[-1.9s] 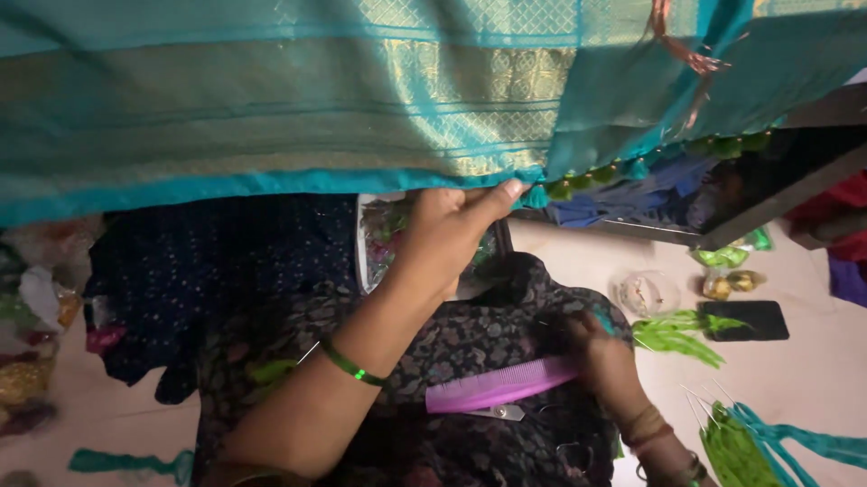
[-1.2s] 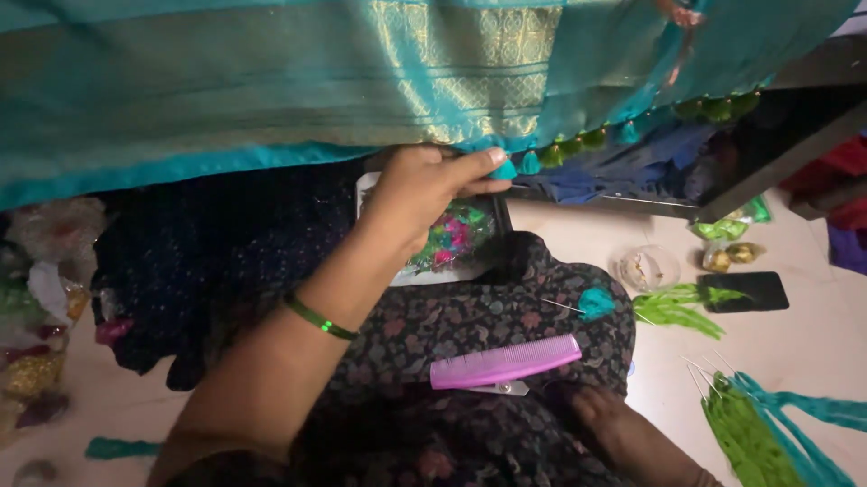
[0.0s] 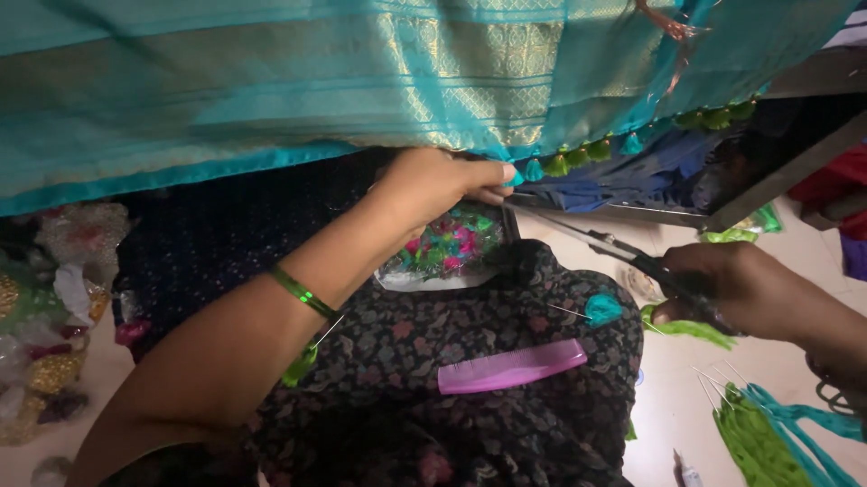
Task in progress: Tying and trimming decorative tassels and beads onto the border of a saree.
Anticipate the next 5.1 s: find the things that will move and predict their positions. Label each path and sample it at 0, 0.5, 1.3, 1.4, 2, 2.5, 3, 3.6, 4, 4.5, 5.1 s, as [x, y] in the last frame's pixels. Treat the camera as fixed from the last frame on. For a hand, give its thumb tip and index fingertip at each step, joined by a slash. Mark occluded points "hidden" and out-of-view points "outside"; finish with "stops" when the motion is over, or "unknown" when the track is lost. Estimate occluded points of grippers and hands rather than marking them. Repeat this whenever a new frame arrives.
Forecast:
teal and gold saree: [431, 78] [443, 72] [437, 66] [440, 65] [427, 75] [426, 77] [429, 78] [420, 75] [409, 80] [427, 82] [422, 80]
black-handled scissors: [626, 253] [519, 386] [499, 380] stops
teal thread bundle with needle: [601, 310] [601, 310] hidden hidden hidden hidden hidden hidden [450, 226] [475, 207] [484, 172]
left hand: [507, 171]/[504, 167] [516, 157]/[520, 154] [462, 162]/[476, 163] [463, 168]/[473, 166] [472, 173]/[479, 168] [479, 179]/[487, 177] [482, 183]/[486, 182] [471, 169]/[483, 201] [479, 173]/[494, 170] [477, 174]/[472, 211] [476, 165]/[492, 177]
right hand: [653, 320]/[656, 284] [581, 402]/[547, 379] [565, 287]/[563, 271] [553, 254]/[554, 237] [509, 181]/[504, 169] [510, 176]/[513, 164] [508, 183]/[511, 172] [512, 193]/[510, 178] [507, 158]/[508, 141] [501, 163]/[513, 161] [566, 112]/[595, 107]

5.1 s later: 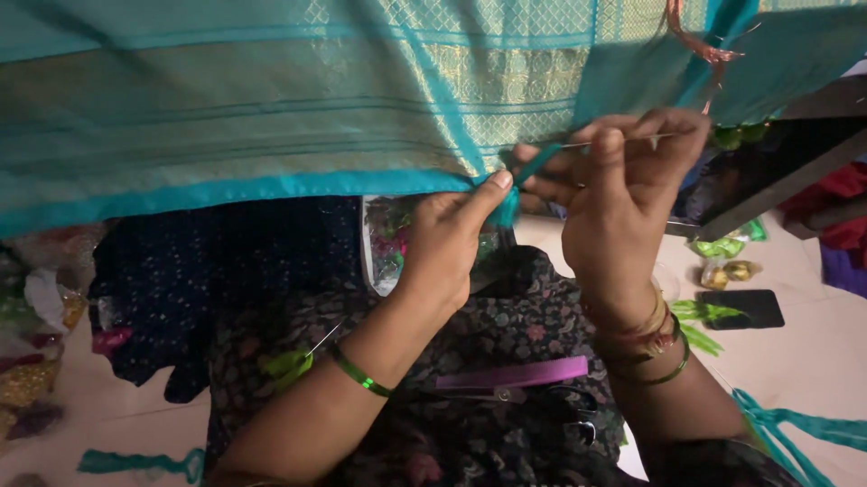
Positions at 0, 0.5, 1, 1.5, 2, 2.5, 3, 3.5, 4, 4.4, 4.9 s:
teal and gold saree: [447, 92] [448, 92] [440, 81] [424, 82] [450, 80] [434, 72] [434, 73] [434, 78] [440, 92] stops
teal thread bundle with needle: [513, 191] [510, 216] [495, 204] [498, 198] [500, 191] [503, 185] [531, 195] [508, 197] [526, 208] [523, 204] [521, 203]
left hand: [500, 180]/[516, 193] [502, 204]/[517, 198] [489, 200]/[504, 206] [492, 183]/[490, 203] [495, 195]/[496, 192] [501, 186]/[503, 193] [515, 196]/[516, 211] [496, 180]/[509, 188] [515, 193]/[529, 199] [514, 189]/[529, 194] [514, 188]/[527, 191]
right hand: [603, 133]/[633, 128] [494, 302]/[508, 295] [512, 171]/[495, 174] [499, 203]/[497, 199] [513, 198]/[493, 196] [634, 88]/[649, 78] [544, 225]/[532, 222] [781, 239]/[775, 244] [531, 257]/[567, 218] [517, 261]/[556, 227] [534, 248]/[553, 227]

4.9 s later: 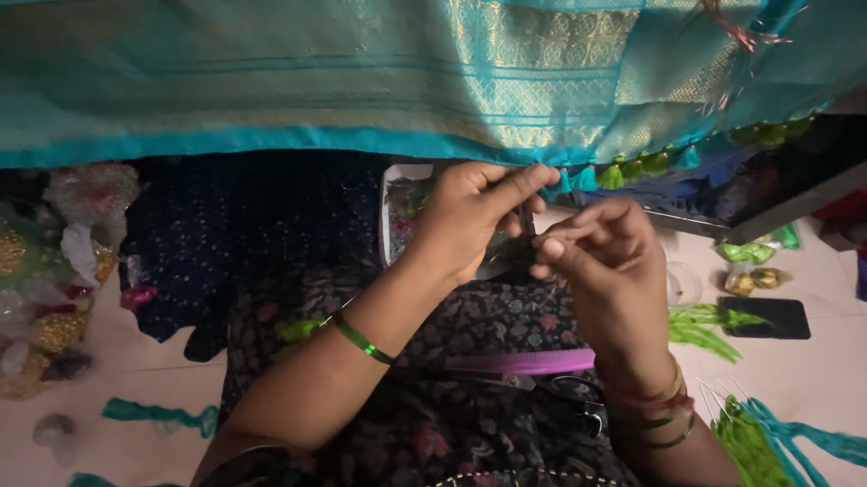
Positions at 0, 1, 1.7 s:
teal and gold saree: [469, 76] [463, 65] [447, 42]
left hand: [541, 177]/[554, 182] [541, 178]/[548, 190] [520, 181]/[526, 170]
right hand: [557, 241]/[579, 221] [570, 267]/[560, 246] [501, 159]/[488, 140]

